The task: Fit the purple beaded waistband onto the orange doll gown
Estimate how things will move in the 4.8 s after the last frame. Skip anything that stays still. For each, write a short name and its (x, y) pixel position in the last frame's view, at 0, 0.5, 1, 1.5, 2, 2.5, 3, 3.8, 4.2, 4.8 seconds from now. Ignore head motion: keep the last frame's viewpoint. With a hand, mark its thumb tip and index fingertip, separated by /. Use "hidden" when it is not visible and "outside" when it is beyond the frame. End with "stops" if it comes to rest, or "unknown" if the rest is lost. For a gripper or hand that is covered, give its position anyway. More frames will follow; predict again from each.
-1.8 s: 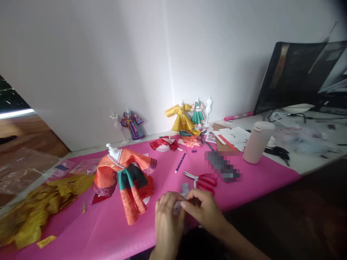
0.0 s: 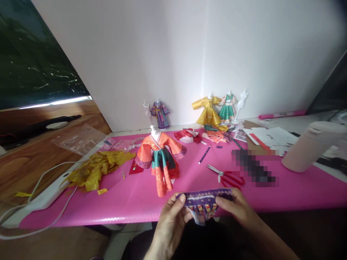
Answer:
purple beaded waistband: (204, 200) (201, 196) (193, 210) (179, 196) (164, 173) (161, 163) (158, 155) stops
left hand: (187, 196)/(186, 198) (191, 203)/(186, 206) (179, 208)/(175, 208) (163, 192)/(162, 195) (152, 171)/(152, 175) (148, 163)/(149, 164) (146, 154)/(147, 155) (151, 149)/(151, 150) (153, 149)/(153, 147) (155, 146)/(157, 146)
right hand: (215, 196)/(212, 196) (211, 193)/(210, 198) (206, 208)/(205, 211) (192, 194)/(186, 192) (177, 171)/(175, 173) (172, 160)/(171, 157) (170, 152)/(171, 154) (168, 147)/(168, 147) (167, 146)/(166, 145) (164, 145)/(164, 145)

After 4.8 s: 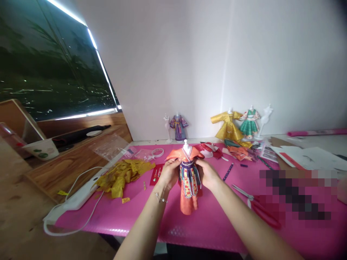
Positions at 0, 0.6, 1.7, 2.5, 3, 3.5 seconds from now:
purple beaded waistband: (187, 166) (187, 165) (186, 167) (184, 166) (181, 166) (178, 172)
left hand: (183, 159)/(184, 158) (186, 159)/(186, 158) (188, 156)/(192, 158) (166, 178)/(167, 181) (186, 167)/(180, 161) (185, 169)/(180, 162)

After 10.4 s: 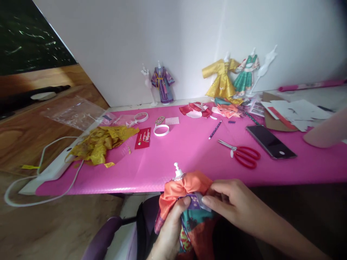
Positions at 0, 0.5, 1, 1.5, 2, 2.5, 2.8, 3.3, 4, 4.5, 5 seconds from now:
purple beaded waistband: (194, 201) (196, 202) (199, 203) (199, 204) (195, 208) (194, 202) (195, 201) (191, 202) (192, 204) (197, 200) (201, 202)
left hand: (191, 196)/(195, 186) (193, 197)/(197, 195) (196, 199)/(200, 198) (196, 199)/(200, 197) unknown
right hand: (203, 198)/(213, 209) (210, 195)/(211, 199) (206, 201)/(212, 206) (205, 202)/(208, 208) (208, 197)/(207, 207) (213, 199)/(205, 201) (215, 198)/(207, 202) (209, 203)/(206, 208) (203, 204)/(204, 208) (215, 200)/(206, 205) (208, 204)/(211, 210)

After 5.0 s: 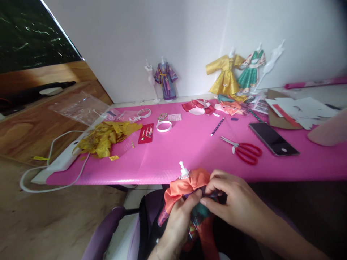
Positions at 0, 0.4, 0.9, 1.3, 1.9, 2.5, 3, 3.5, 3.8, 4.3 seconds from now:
purple beaded waistband: (202, 193) (198, 196) (199, 199) (202, 196) (200, 198) (200, 196) (201, 196) (200, 198) (198, 197) (194, 201)
left hand: (203, 188)/(204, 182) (192, 185)/(199, 189) (196, 192)/(199, 189) (202, 196)/(201, 191) (203, 194)/(201, 190) (198, 190)/(201, 187) (200, 191)/(201, 188) (197, 191)/(199, 190) (199, 192)/(201, 195) (194, 193)/(201, 198)
right hand: (208, 196)/(211, 201) (213, 194)/(215, 198) (215, 195)/(215, 199) (213, 197)/(208, 197) (211, 193)/(212, 198) (210, 195)/(206, 196) (210, 190)/(208, 193) (212, 197)/(212, 200) (207, 202)/(205, 206) (202, 201)/(202, 208)

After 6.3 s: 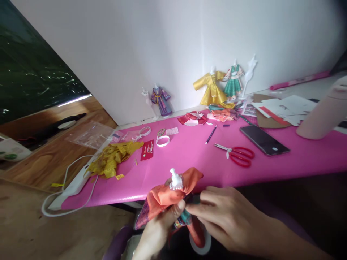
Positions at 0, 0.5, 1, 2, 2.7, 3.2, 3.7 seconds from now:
purple beaded waistband: (185, 201) (183, 196) (173, 165) (203, 183) (180, 158) stops
orange doll gown on mannequin: (181, 204) (181, 201) (169, 172) (202, 192) (185, 173) (183, 171) (182, 170)
left hand: (186, 198)/(179, 186) (182, 194)/(180, 180) (169, 163)/(168, 155) (204, 180)/(212, 179) (180, 156)/(180, 154) (179, 157)/(178, 156) (179, 156)/(176, 156)
right hand: (203, 215)/(189, 216) (205, 211)/(192, 214) (214, 190)/(199, 181) (202, 185)/(198, 180) (184, 159)/(184, 162) (182, 156)/(187, 160) (184, 156)/(180, 157)

